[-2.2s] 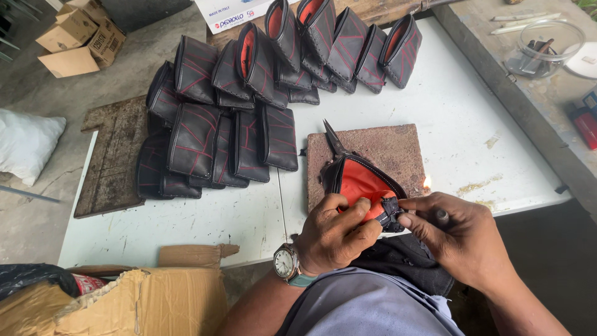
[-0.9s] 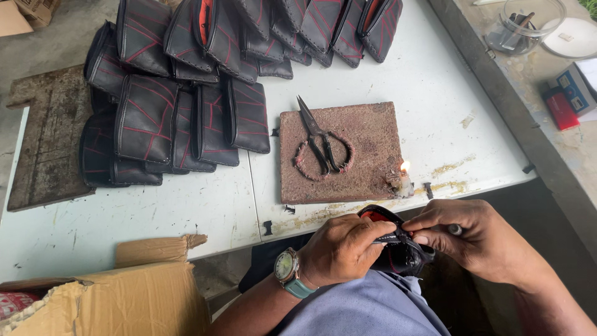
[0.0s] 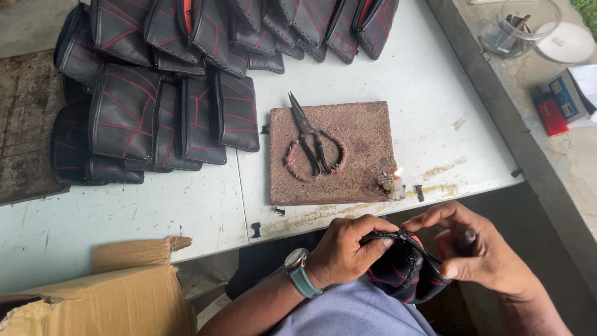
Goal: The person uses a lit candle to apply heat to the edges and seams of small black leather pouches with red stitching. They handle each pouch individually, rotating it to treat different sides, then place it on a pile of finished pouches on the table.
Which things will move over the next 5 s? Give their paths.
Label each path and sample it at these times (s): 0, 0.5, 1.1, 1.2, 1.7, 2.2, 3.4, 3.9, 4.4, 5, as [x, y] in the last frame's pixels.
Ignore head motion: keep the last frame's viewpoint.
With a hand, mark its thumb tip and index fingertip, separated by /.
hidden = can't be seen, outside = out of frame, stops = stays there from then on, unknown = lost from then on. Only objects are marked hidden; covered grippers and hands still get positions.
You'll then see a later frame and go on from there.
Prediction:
black leather pouch with red stitching: [407, 267] [412, 266] [406, 272] [406, 274] [412, 267] [414, 264] [419, 253] [420, 250] [429, 247] [433, 239]
left hand: [390, 241]/[393, 228] [391, 251]/[397, 235] [390, 248]/[392, 238] [392, 248]/[394, 239] [392, 245]/[393, 232] [395, 248]/[397, 235] [392, 233]/[387, 222] [385, 232]/[389, 221] [406, 229]/[397, 230] [403, 218]/[396, 218]
right hand: [440, 265]/[427, 225] [429, 249]/[414, 230] [412, 252]/[407, 230] [411, 252]/[406, 230] [438, 257]/[433, 221] [422, 243]/[419, 235] [430, 274]/[425, 219] [422, 279]/[412, 226] [429, 276]/[424, 221] [425, 261]/[423, 215]

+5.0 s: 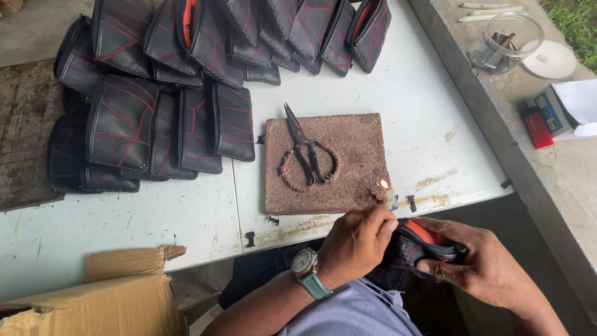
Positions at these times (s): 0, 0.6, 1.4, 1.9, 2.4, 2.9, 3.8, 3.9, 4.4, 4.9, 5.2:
black leather pouch with red stitching: [424, 245] [430, 233] [438, 239] [426, 236] [426, 231] [424, 214] [416, 194] [417, 196] [416, 197] [346, 207] [245, 186]
left hand: [394, 224]/[388, 224] [394, 229]/[389, 220] [403, 228]/[393, 227] [394, 218]/[392, 214] [386, 214]/[384, 213] [392, 216]/[384, 213] [382, 201]/[377, 201] [386, 202]/[379, 203] [380, 198]/[377, 198] [316, 221]/[308, 213] [253, 213]/[244, 213]
right hand: [416, 267]/[414, 222] [430, 253]/[425, 211] [430, 255]/[431, 213] [423, 255]/[424, 214] [425, 250]/[425, 213] [420, 214]/[421, 194] [413, 189]/[423, 177] [414, 192]/[427, 181] [432, 197]/[441, 187] [375, 204]/[377, 187] [308, 211]/[317, 172]

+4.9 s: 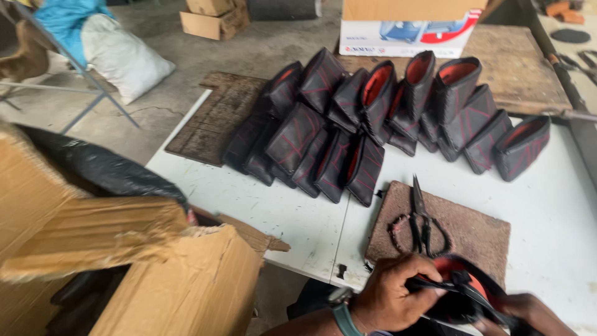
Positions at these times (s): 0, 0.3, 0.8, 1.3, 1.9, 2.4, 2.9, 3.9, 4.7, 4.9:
black leather pouch with red stitching: [457, 294] [403, 225] [400, 225] [424, 242] [424, 290] [434, 294] [410, 229] [406, 230] [417, 238] [416, 243]
left hand: [441, 290]/[436, 278] [391, 250]/[399, 247] [396, 259]/[405, 257] [402, 264]/[413, 268] [403, 263]/[411, 247] [408, 287]/[431, 263] [377, 214]/[382, 186] [398, 240]/[397, 206] [411, 259]/[412, 236] [410, 265]/[418, 258]
right hand: [478, 309]/[488, 292] [437, 276]/[466, 246] [418, 276]/[426, 252] [451, 303]/[488, 284] [447, 271]/[445, 270] [440, 238]/[434, 246] [459, 279]/[441, 248] [437, 275]/[437, 255] [443, 269]/[453, 259] [431, 273]/[464, 240]

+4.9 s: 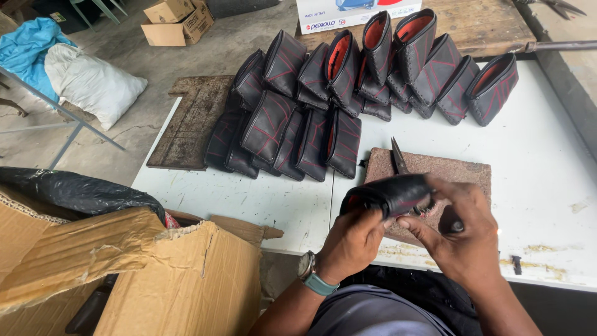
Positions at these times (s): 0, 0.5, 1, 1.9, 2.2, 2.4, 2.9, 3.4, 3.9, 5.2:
black leather pouch with red stitching: [387, 200] [418, 253] [491, 308] [523, 303] [524, 299] [526, 304] [519, 315] [435, 216] [409, 194] [467, 279]
left hand: [387, 222]/[391, 213] [402, 261]/[384, 253] [469, 264]/[458, 258] [483, 245]/[481, 246] [482, 240]/[480, 243] [487, 241]/[487, 243] [489, 303]/[483, 285] [415, 259]/[424, 256] [380, 232]/[370, 209] [478, 253]/[462, 251]
right hand: [406, 224]/[429, 185] [426, 248]/[431, 224] [501, 273]/[496, 265] [508, 241]/[508, 247] [504, 235]/[506, 246] [508, 243]/[516, 252] [527, 332]/[528, 308] [468, 290]/[474, 229] [449, 259]/[459, 217] [501, 250]/[499, 248]

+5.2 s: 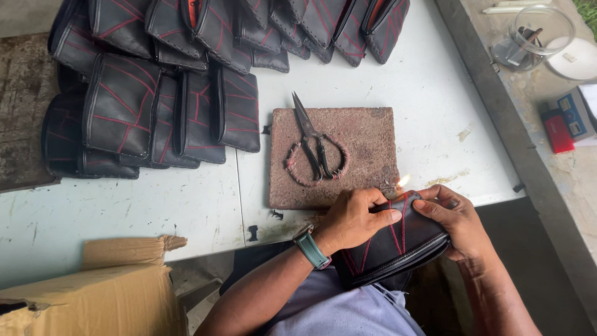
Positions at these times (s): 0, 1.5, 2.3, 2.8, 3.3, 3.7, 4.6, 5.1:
black leather pouch with red stitching: [392, 238] [408, 265] [411, 244] [411, 233] [411, 232] [413, 235] [411, 260] [416, 259]
left hand: [399, 215]/[385, 212] [410, 264]/[402, 215] [404, 221]/[392, 220] [398, 207]/[390, 211] [397, 206]/[389, 210] [401, 212]/[393, 208] [383, 268]/[363, 235] [383, 256]/[373, 234]
right hand: [420, 201]/[418, 198] [446, 236]/[443, 221] [429, 212]/[429, 200] [420, 194]/[420, 190] [417, 191]/[419, 188] [424, 198]/[422, 188] [467, 237]/[468, 219] [461, 262]/[469, 246]

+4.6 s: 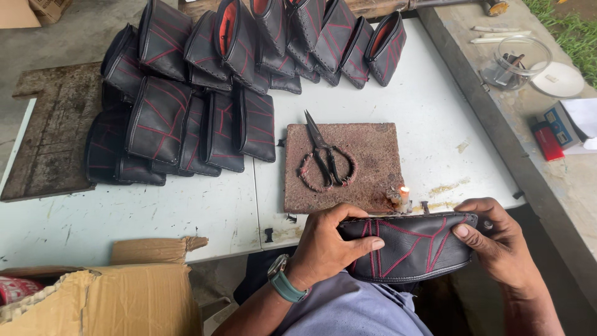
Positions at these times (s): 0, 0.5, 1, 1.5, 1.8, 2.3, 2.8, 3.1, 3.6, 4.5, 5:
black leather pouch with red stitching: [409, 246] [414, 247] [412, 245] [411, 250] [407, 250] [405, 257] [385, 266] [389, 259] [387, 259] [412, 214] [201, 120]
left hand: [382, 245]/[364, 219] [382, 238]/[373, 219] [387, 239]/[376, 222] [379, 222]/[374, 221] [372, 214]/[378, 203] [382, 242]/[378, 226] [387, 256]/[383, 238] [379, 239]/[395, 225] [372, 229]/[391, 223] [365, 237]/[355, 203] [199, 123]/[170, 89]
right hand: [460, 229]/[460, 214] [456, 254]/[464, 240] [445, 254]/[444, 235] [443, 255]/[441, 238] [440, 253]/[439, 238] [429, 261]/[427, 245] [397, 267]/[398, 242] [410, 265]/[410, 239] [409, 264]/[413, 240] [429, 238]/[440, 210] [376, 259]/[367, 248]

